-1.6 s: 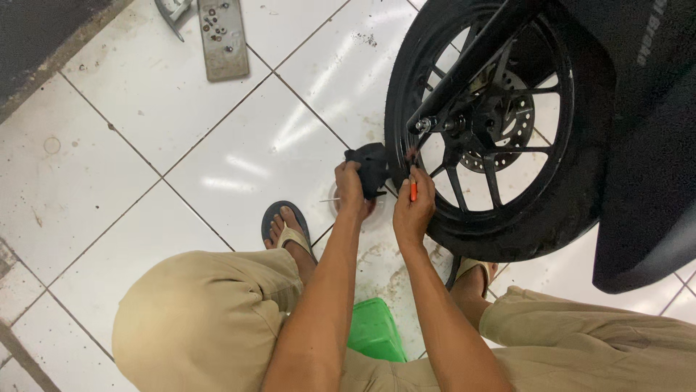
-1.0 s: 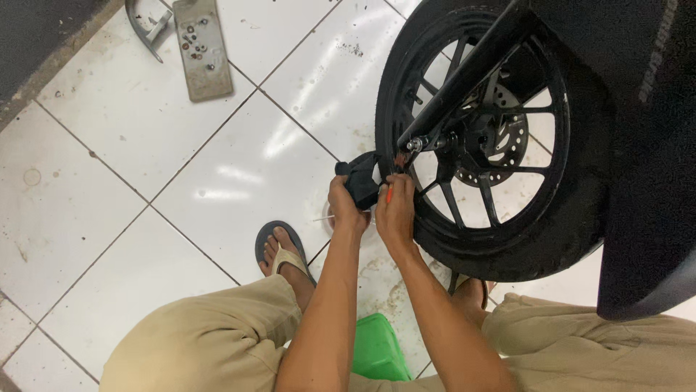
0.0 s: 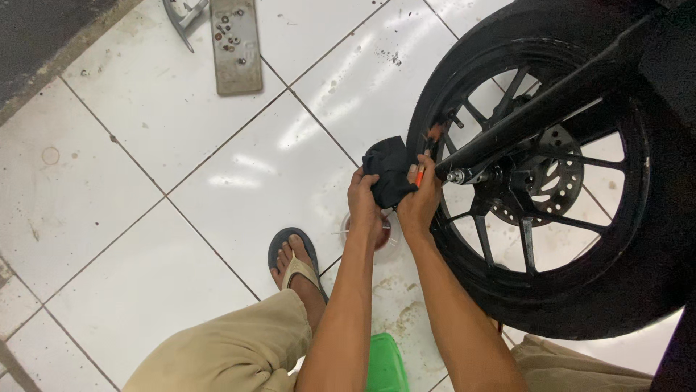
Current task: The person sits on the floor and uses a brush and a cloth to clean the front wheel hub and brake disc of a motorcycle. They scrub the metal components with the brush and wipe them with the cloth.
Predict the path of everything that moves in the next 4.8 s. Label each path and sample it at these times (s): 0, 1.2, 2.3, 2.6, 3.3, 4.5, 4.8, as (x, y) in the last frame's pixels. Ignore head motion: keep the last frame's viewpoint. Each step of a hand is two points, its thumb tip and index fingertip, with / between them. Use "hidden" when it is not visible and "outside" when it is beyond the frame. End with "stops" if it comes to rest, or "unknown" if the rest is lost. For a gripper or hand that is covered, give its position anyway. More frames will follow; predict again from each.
orange-handled paintbrush: (427, 156) (441, 217) (441, 222) (443, 222) (460, 224) (460, 223) (443, 215)
black cloth: (388, 171) (422, 212) (422, 251) (413, 241) (412, 250) (413, 224) (404, 222)
left hand: (375, 176)/(371, 165) (419, 193)/(429, 173) (423, 250)/(422, 233) (408, 237)/(407, 223) (415, 230)/(405, 232) (411, 214)/(403, 204) (395, 214)/(393, 208)
right hand: (415, 168)/(418, 159) (441, 227)/(440, 219) (442, 226)/(441, 219) (445, 227)/(442, 217) (453, 229)/(450, 217) (450, 228)/(450, 220) (435, 225)/(434, 218)

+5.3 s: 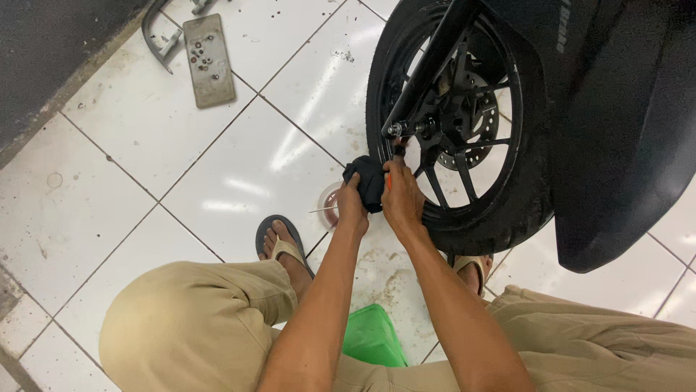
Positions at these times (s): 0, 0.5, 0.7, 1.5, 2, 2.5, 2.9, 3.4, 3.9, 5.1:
orange-handled paintbrush: (394, 161) (403, 165) (408, 188) (413, 209) (415, 206) (412, 206) (406, 207) (414, 191) (412, 156) (414, 116)
black cloth: (367, 182) (379, 162) (396, 159) (399, 181) (401, 182) (401, 171) (385, 181) (390, 179) (398, 169) (372, 135)
left hand: (361, 168)/(355, 167) (379, 169)/(376, 160) (398, 146)/(391, 141) (396, 181)/(397, 175) (399, 185)/(396, 177) (399, 181)/(395, 164) (380, 181)/(382, 183) (383, 163)/(371, 166) (390, 146)/(399, 151) (359, 123)/(365, 120)
right hand: (385, 173)/(386, 167) (397, 177)/(394, 168) (398, 197)/(396, 189) (406, 220)/(403, 214) (407, 219)/(405, 211) (405, 219)/(402, 211) (403, 216)/(400, 207) (417, 204)/(413, 192) (414, 163)/(410, 152) (402, 139)/(404, 112)

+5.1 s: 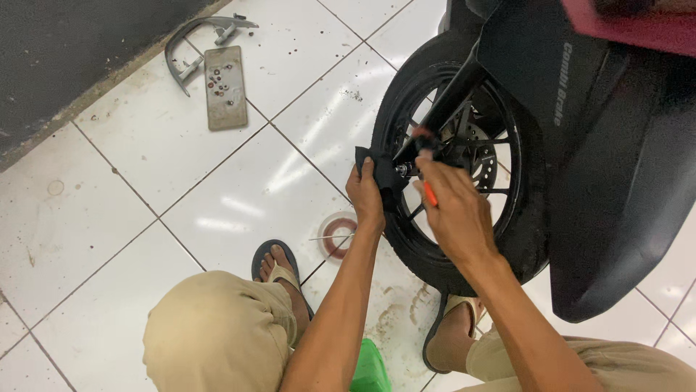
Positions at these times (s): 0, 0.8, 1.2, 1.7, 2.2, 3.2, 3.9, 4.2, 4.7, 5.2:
orange-handled paintbrush: (425, 163) (425, 159) (420, 162) (405, 157) (367, 175) (464, 142) (468, 184) (477, 181) (486, 189) (486, 200)
black cloth: (378, 172) (378, 163) (380, 160) (371, 166) (369, 174) (442, 72) (462, 86) (430, 126) (386, 168) (409, 163)
left hand: (368, 160)/(373, 157) (361, 151)/(359, 147) (372, 150)/(368, 142) (355, 154)/(355, 154) (362, 165)/(362, 166) (433, 103)/(440, 51) (462, 113)/(477, 70) (427, 150)/(440, 135) (371, 168)/(353, 141) (414, 160)/(408, 157)
right hand: (414, 183)/(416, 159) (410, 179)/(416, 158) (407, 186)/(412, 163) (398, 164)/(403, 153) (359, 183)/(363, 178) (462, 161)/(462, 131) (468, 204)/(469, 179) (478, 201)/(476, 176) (482, 206)/(485, 184) (482, 211)/(482, 188)

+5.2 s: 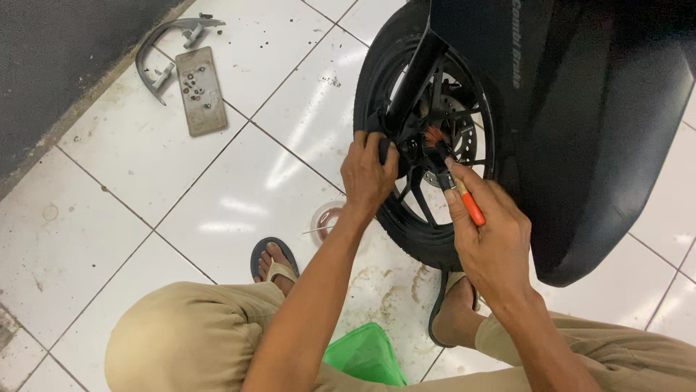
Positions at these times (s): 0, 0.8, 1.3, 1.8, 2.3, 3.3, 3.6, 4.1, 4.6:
orange-handled paintbrush: (454, 177) (437, 175) (430, 173) (412, 188) (398, 195) (417, 195) (411, 197) (437, 168) (437, 162)
black cloth: (385, 147) (380, 176) (359, 166) (378, 180) (366, 187) (385, 167) (389, 180) (380, 168) (394, 159)
left hand: (390, 142)/(384, 140) (371, 154)/(366, 156) (349, 167)/(347, 151) (374, 172)/(376, 173) (355, 172)/(358, 176) (382, 149)/(376, 140) (367, 154)/(353, 160) (382, 164)/(367, 148) (396, 168)/(374, 139)
right hand: (450, 189)/(449, 165) (447, 180)/(443, 168) (435, 181)/(435, 171) (409, 197)/(411, 177) (397, 205)/(394, 186) (417, 201)/(420, 188) (412, 205)/(413, 189) (428, 183)/(442, 159) (431, 180)/(441, 155)

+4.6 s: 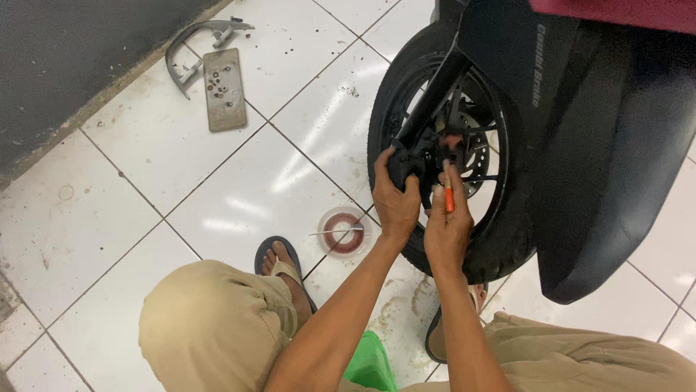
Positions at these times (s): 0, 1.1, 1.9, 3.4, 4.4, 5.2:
orange-handled paintbrush: (448, 172) (459, 195) (453, 175) (455, 219) (470, 218) (433, 234)
black cloth: (407, 167) (425, 177) (426, 163) (470, 129) (435, 168) (483, 175)
left hand: (408, 176)/(389, 146) (416, 190)/(419, 165) (413, 177)/(416, 148) (455, 165)/(481, 144) (419, 182)/(442, 160) (476, 190)/(482, 163)
right hand: (442, 188)/(453, 166) (454, 216)/(468, 195) (446, 192)/(453, 171) (449, 227)/(461, 206) (447, 237)/(456, 221) (422, 244)/(427, 234)

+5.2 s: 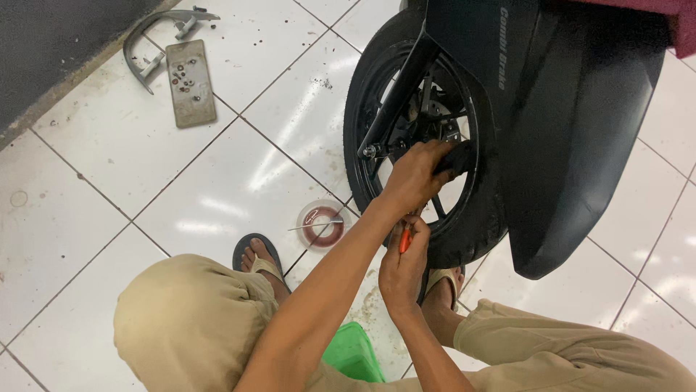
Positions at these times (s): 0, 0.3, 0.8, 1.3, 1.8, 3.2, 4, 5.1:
orange-handled paintbrush: (412, 219) (418, 219) (426, 215) (430, 134) (430, 122) (429, 117) (423, 206) (414, 176)
black cloth: (458, 159) (428, 159) (432, 163) (408, 140) (406, 137) (402, 135) (428, 94) (374, 195)
left hand: (452, 174)/(457, 148) (422, 178)/(422, 160) (421, 173)/(420, 160) (408, 151)/(404, 141) (399, 152)/(401, 130) (390, 146)/(381, 136) (421, 121)/(429, 76) (364, 191)/(366, 179)
right hand: (402, 230)/(406, 219) (405, 236)/(410, 225) (406, 231)/(414, 223) (423, 150)/(432, 135) (428, 137)/(431, 125) (425, 134)/(426, 119) (422, 221)/(423, 203) (415, 194)/(419, 175)

